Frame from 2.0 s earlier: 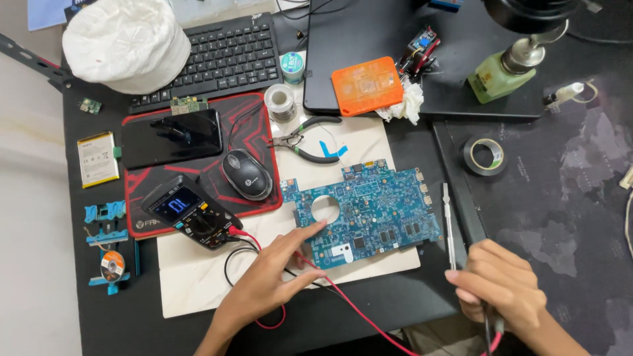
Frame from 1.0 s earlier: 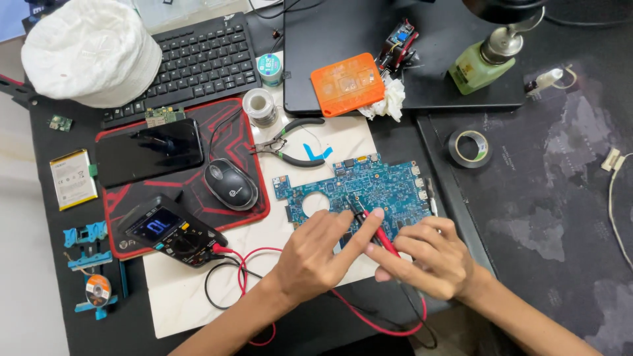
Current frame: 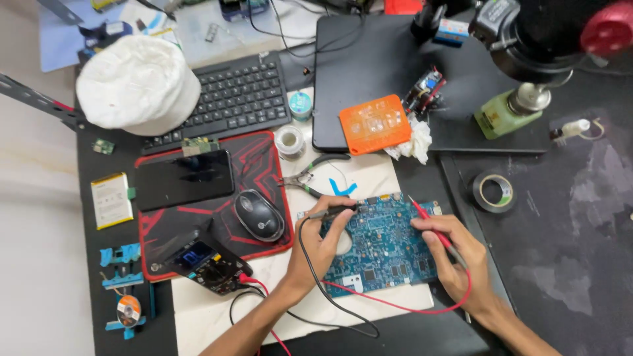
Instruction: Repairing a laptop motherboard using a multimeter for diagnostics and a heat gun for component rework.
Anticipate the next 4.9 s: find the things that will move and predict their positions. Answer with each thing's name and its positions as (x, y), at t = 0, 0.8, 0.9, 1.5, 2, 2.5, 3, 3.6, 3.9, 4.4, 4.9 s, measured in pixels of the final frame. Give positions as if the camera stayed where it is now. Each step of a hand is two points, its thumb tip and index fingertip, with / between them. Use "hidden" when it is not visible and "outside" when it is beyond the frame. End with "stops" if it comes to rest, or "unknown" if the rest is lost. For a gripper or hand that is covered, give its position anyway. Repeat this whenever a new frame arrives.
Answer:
red multimeter probe: (438, 232) (437, 236) (440, 235) (435, 227) (446, 208) (431, 227) (437, 220) (438, 214) (438, 214) (438, 214) (441, 207)
black multimeter probe: (334, 210) (329, 219) (323, 218) (329, 219) (325, 211) (328, 209) (334, 213) (336, 213) (333, 212) (332, 211) (332, 206)
right hand: (427, 234)/(421, 225) (432, 240)/(426, 232) (432, 238)/(426, 230) (429, 232)/(422, 224) (441, 215)/(442, 193) (414, 220)/(406, 208) (426, 219)/(423, 208) (425, 213)/(421, 205) (425, 212)/(421, 206) (423, 210)/(421, 205) (429, 204)/(426, 196)

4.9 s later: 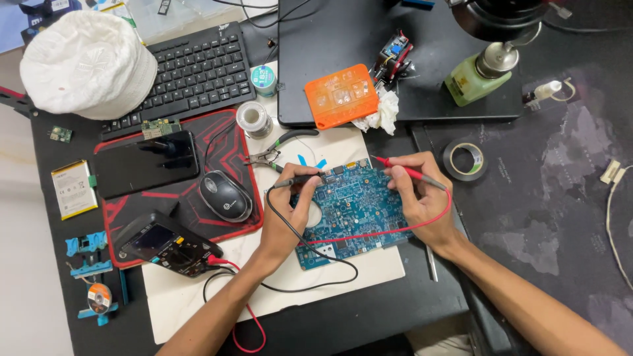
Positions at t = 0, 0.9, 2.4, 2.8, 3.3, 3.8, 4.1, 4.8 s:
blue laptop motherboard: (351, 211) (360, 207) (357, 205) (341, 207) (351, 208) (364, 245) (332, 243) (330, 220)
red multimeter probe: (408, 172) (431, 214) (432, 204) (419, 198) (441, 193) (490, 315) (310, 334) (394, 223)
black multimeter probe: (298, 179) (332, 179) (304, 173) (231, 210) (299, 256) (301, 236) (210, 286) (233, 230)
left hand: (317, 180)/(317, 175) (350, 184)/(351, 178) (329, 176)/(331, 168) (254, 203)/(252, 193) (318, 247)/(317, 240) (324, 239)/(328, 231) (218, 275)/(223, 262) (238, 223)/(248, 213)
right hand: (396, 170)/(394, 162) (420, 212)/(419, 203) (424, 202)/(415, 196) (415, 205)/(404, 201) (406, 210)/(425, 199) (406, 308)/(456, 342) outside/(310, 354) (367, 253)/(380, 243)

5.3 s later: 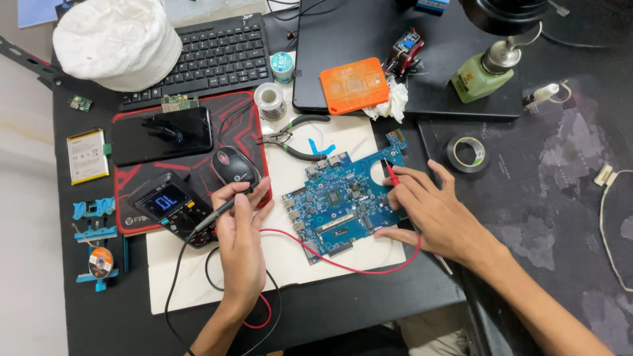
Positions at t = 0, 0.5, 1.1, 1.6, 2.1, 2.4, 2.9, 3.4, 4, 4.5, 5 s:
red multimeter probe: (395, 181) (382, 195) (454, 203) (426, 227) (422, 229) (421, 229) (421, 232) (422, 234) (420, 232) (422, 234) (422, 244)
black multimeter probe: (224, 209) (257, 228) (343, 188) (355, 201) (355, 210) (355, 212) (354, 214) (356, 214) (354, 213) (357, 216) (356, 211)
left hand: (239, 198)/(248, 187) (274, 216)/(281, 202) (365, 190)/(365, 184) (378, 198)/(378, 191) (379, 207)/(380, 200) (380, 207)/(380, 200) (379, 208)/(380, 200) (381, 209)/(380, 203) (380, 210)/(381, 204) (381, 214)/(382, 205) (375, 212)/(376, 205)
right hand: (379, 237)/(398, 207) (360, 245)/(383, 220) (453, 201)/(460, 187) (418, 221)/(417, 210) (415, 224)/(417, 213) (414, 223)/(416, 213) (414, 224)/(415, 214) (413, 226)/(414, 217) (412, 226)/(415, 218) (414, 228)/(415, 218) (421, 232)/(418, 223)

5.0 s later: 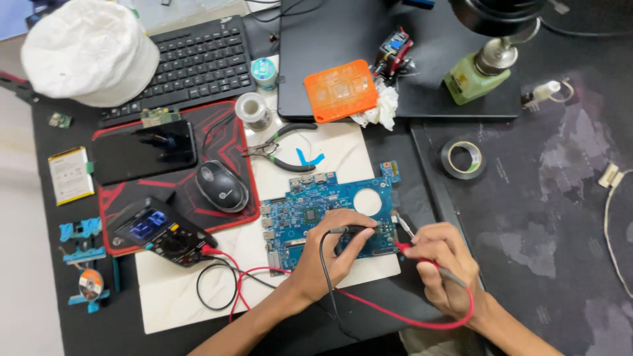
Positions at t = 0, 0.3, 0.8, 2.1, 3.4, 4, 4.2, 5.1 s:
red multimeter probe: (420, 259) (343, 273) (209, 203) (233, 254) stops
black multimeter probe: (350, 228) (330, 256) hidden (223, 253) stops
black and green cutting pliers: (279, 148) (279, 148) (279, 148) (279, 148) (279, 148) (280, 141) (267, 151) (316, 80)
silver craft knife: (405, 227) hidden hidden hidden (429, 235) (418, 223) stops
left hand: (368, 234)/(368, 227) (344, 271)/(341, 261) outside/(152, 351) (154, 249)/(103, 232) (364, 234)/(347, 195) (361, 237)/(343, 204) (358, 236)/(340, 204) (353, 234)/(337, 189)
right hand: (416, 253)/(413, 244) (331, 268)/(323, 239) (194, 222)/(189, 204) (359, 242)/(340, 226) (421, 233)/(420, 215) (297, 172)/(299, 160) (296, 180)/(294, 166) (418, 123)/(425, 108)

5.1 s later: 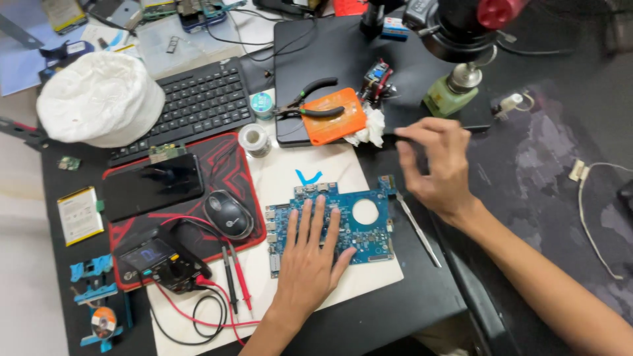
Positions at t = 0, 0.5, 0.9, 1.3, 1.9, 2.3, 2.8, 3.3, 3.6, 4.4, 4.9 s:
blue laptop motherboard: (331, 227) (331, 227) (331, 227) (331, 227) (326, 222) (318, 217) (319, 221) (310, 218) stops
small needle-tip flux bottle: (507, 104) (508, 109) (519, 137) (523, 148) (500, 150) (525, 137) (403, 198) (379, 194) (386, 213) (379, 217) (379, 218)
left hand: (354, 248)/(336, 207) (353, 236)/(330, 200) (351, 236)/(328, 197) (353, 246)/(329, 202) (334, 264)/(300, 201) (330, 261)/(292, 200) (348, 255)/(336, 213) (351, 239)/(335, 207) (352, 236)/(343, 212) (350, 245)/(352, 223) (349, 246)/(353, 223)
right hand: (404, 142)/(409, 129) (513, 111)/(533, 93) (537, 121)/(524, 127) (543, 125)/(536, 122) (507, 140)/(502, 151) (509, 149)/(530, 128) (402, 209)/(393, 187) (384, 201)/(376, 185) (382, 220)/(381, 200) (375, 225)/(373, 204) (376, 226)/(372, 205)

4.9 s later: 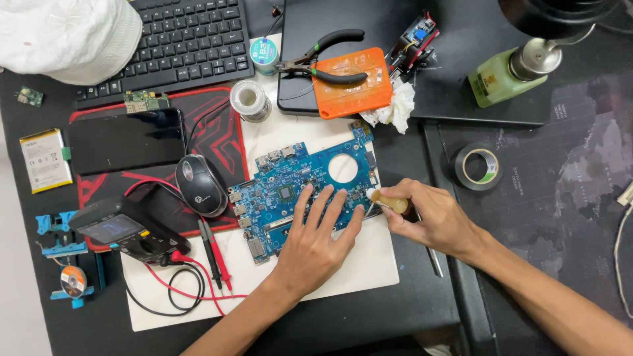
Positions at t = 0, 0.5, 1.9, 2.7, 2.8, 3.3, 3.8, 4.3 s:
small needle-tip flux bottle: (390, 202) (389, 202) (392, 207) (392, 202) (392, 202) (404, 211) (420, 210) (407, 219)
left hand: (350, 233)/(358, 208) (351, 233)/(358, 209) (350, 232)/(358, 210) (348, 232)/(359, 210) (350, 232)/(359, 210) (403, 238)/(393, 217) (427, 223)/(421, 215) (411, 223)/(410, 212)
right hand: (385, 214)/(386, 190) (385, 215)/(385, 191) (387, 217)/(388, 197) (386, 214)/(390, 192) (387, 213)/(390, 190) (408, 232)/(425, 207) outside outside

